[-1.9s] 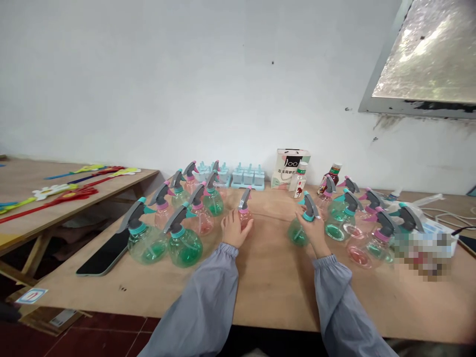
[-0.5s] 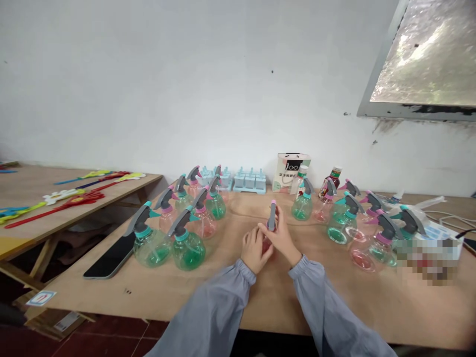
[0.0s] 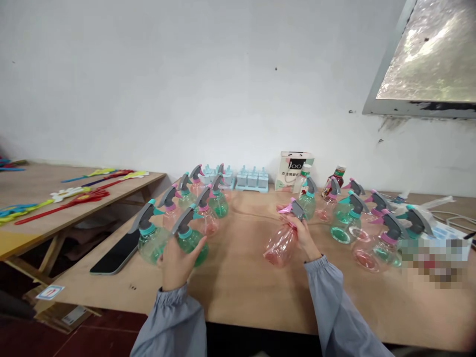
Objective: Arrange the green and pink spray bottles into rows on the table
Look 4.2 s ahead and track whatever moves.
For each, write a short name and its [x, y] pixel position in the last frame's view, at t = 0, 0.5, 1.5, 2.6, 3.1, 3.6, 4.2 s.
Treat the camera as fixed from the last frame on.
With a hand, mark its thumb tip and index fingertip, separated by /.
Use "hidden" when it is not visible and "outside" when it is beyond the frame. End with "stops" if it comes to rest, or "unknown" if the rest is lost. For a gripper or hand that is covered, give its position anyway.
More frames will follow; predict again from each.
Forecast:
pink spray bottle: [283, 240] [282, 241] [279, 243] [320, 223] stops
green spray bottle: [190, 243] [240, 231] [241, 227] [243, 230] [259, 236] [267, 243] [265, 242]
pink spray bottle: [206, 216] [206, 216] [206, 216] [206, 216] [206, 216] [222, 218] [229, 219]
left hand: [200, 231]/[174, 224] [248, 233]/[234, 219] [250, 233]/[236, 215] [241, 229]/[238, 217] [247, 236]/[240, 220] [232, 223]/[214, 214] [237, 226]/[222, 213]

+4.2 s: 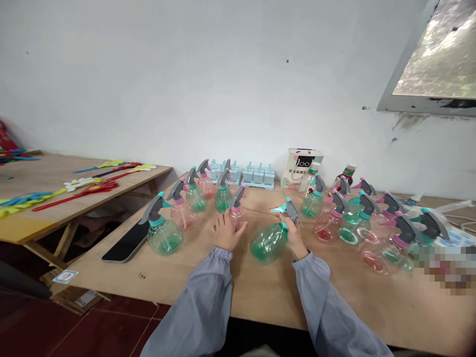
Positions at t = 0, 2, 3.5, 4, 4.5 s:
green spray bottle: [271, 239] [353, 251] stops
pink spray bottle: [236, 215] [242, 219] hidden [272, 245] [270, 241]
green spray bottle: [223, 195] [223, 195] [245, 213] stops

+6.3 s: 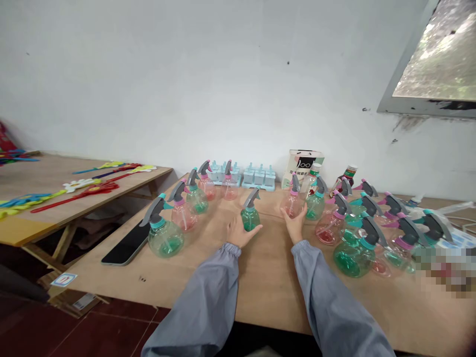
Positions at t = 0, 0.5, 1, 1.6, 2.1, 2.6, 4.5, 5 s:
green spray bottle: [250, 214] [273, 231] [277, 238] [279, 245] [278, 247] [274, 243] [302, 221] [302, 221]
pink spray bottle: [230, 184] [230, 184] [226, 180] [239, 214] [239, 214] [239, 213] [259, 229] [267, 237]
left hand: [257, 225]/[243, 208] [276, 248]/[267, 221] [243, 185]/[236, 176] [249, 226]/[251, 215] [249, 227]/[251, 214] [249, 227]/[250, 214] [261, 248]/[266, 229] [166, 224]/[128, 217]
right hand: [282, 208]/[304, 203] [268, 218]/[281, 203] [280, 221]/[281, 206] [287, 213]/[286, 211] [287, 212]/[284, 215] [286, 213]/[286, 215] [251, 218]/[262, 198] [270, 217]/[269, 212]

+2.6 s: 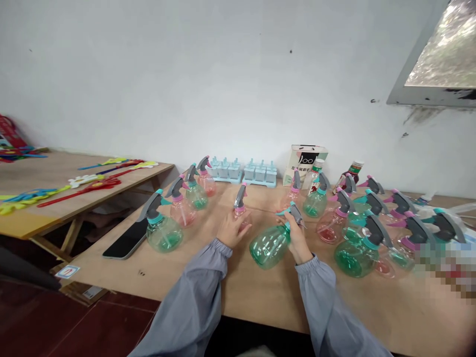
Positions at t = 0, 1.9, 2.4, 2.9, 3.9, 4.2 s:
green spray bottle: [272, 242] [302, 220] stops
pink spray bottle: [238, 210] [257, 227] [266, 236] [263, 246] [260, 246] [263, 249]
green spray bottle: [163, 228] [163, 228] [163, 228] [192, 222] [238, 211] [239, 211]
left hand: [248, 224]/[250, 212] [260, 246]/[265, 227] [163, 221]/[125, 213] unknown
right hand: [286, 211]/[286, 213] [250, 216]/[261, 196] [269, 215]/[268, 209] [277, 213]/[270, 213] stops

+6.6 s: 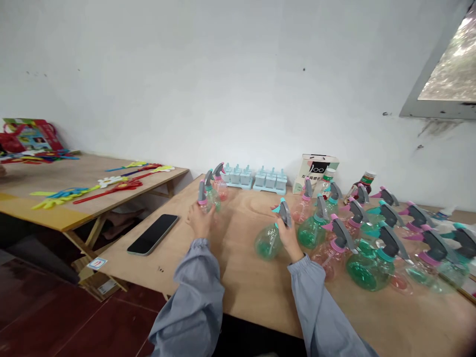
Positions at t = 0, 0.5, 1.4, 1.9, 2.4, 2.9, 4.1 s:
green spray bottle: [271, 237] [267, 251] [262, 253] [267, 256] [265, 247] [270, 243] [278, 208]
pink spray bottle: [202, 208] [247, 214] stops
left hand: [214, 205]/[203, 201] [255, 216]/[247, 211] stops
right hand: [275, 217]/[274, 209] [276, 219]/[273, 216] [272, 224]/[269, 219] [277, 229]/[275, 225] [280, 225]/[279, 224] [284, 223]/[282, 225] [269, 213]/[285, 203]

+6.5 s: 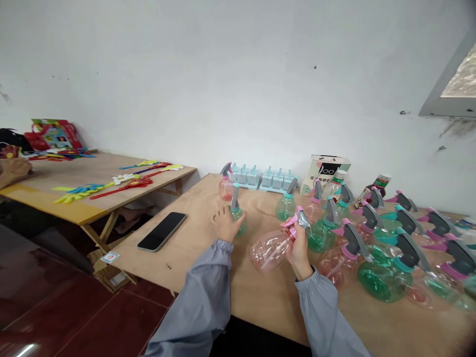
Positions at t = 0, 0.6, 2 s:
pink spray bottle: [274, 246] [270, 254] [292, 236]
green spray bottle: [237, 215] [236, 215] [239, 228]
left hand: [242, 212]/[231, 208] [242, 214]/[233, 208] [247, 223]/[241, 210]
right hand: [292, 221]/[284, 225] [285, 224]/[281, 227] [288, 220]/[293, 218]

